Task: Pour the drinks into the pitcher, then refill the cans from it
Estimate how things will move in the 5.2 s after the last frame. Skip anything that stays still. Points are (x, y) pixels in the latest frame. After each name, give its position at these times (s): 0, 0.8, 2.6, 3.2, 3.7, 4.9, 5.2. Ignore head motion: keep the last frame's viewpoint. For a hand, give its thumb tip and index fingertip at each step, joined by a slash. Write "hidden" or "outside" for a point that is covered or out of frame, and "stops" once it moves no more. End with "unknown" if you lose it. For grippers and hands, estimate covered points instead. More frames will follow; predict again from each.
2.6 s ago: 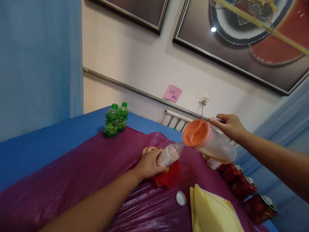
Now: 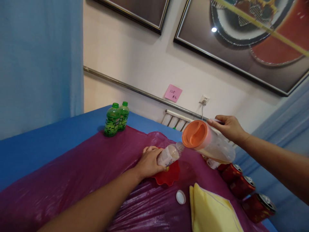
clear pitcher with orange lid: (208, 142) (210, 142) hidden (200, 144) stops
clear bottle with white label: (169, 155) (170, 155) (166, 151) (165, 149) (165, 149) (169, 152) (169, 153)
white bottle cap: (181, 197) (181, 197) (181, 197) (181, 197) (181, 187) (177, 142) (178, 142)
left hand: (167, 171)/(167, 153) (167, 171)/(166, 154) (164, 164)/(163, 147) (165, 161)/(162, 147) (165, 161)/(163, 147) (163, 167)/(165, 150) (164, 167)/(165, 149)

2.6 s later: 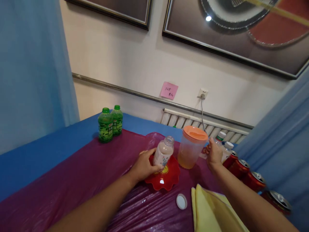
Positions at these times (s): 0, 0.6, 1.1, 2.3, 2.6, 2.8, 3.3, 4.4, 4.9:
white bottle cap: (182, 202) (182, 202) (180, 191) (174, 144) stops

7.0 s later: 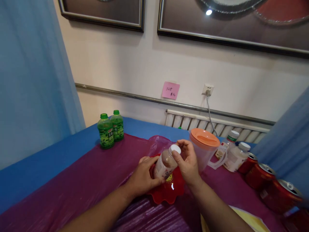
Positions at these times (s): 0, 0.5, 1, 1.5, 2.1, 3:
clear bottle with white label: (166, 164) (166, 165) (163, 162) (180, 168) (242, 166) (242, 167)
white bottle cap: (175, 150) (175, 149) (171, 146) (198, 146) (252, 151) (253, 154)
left hand: (164, 181)/(165, 159) (165, 181)/(166, 160) (164, 177)/(163, 157) (161, 169)/(161, 152) (156, 157)/(155, 151) (154, 157)/(155, 152)
right hand: (175, 151)/(178, 143) (175, 151)/(177, 147) (167, 153)/(168, 147) (191, 153)/(192, 146) (246, 151)/(250, 154) (250, 153)/(262, 157)

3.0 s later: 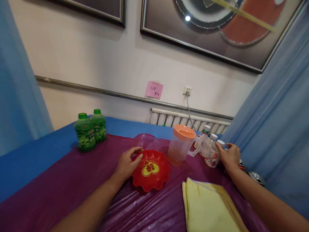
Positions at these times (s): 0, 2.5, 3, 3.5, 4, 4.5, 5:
clear pitcher with orange lid: (181, 146) (181, 146) (182, 146) (186, 140) (189, 132) (186, 131) (185, 130)
green tea bottle: (85, 133) (136, 143) (144, 151) (146, 154) (149, 156) stops
left hand: (143, 154)/(143, 150) (140, 150)/(132, 143) (146, 159)/(140, 151) (147, 163)/(142, 151) (148, 166)/(145, 152) unknown
right hand: (218, 142)/(226, 145) (148, 223)/(141, 211) (198, 139)/(197, 145) (198, 121)/(203, 131) (191, 108)/(202, 117) (184, 108)/(198, 114) (181, 109)/(195, 114)

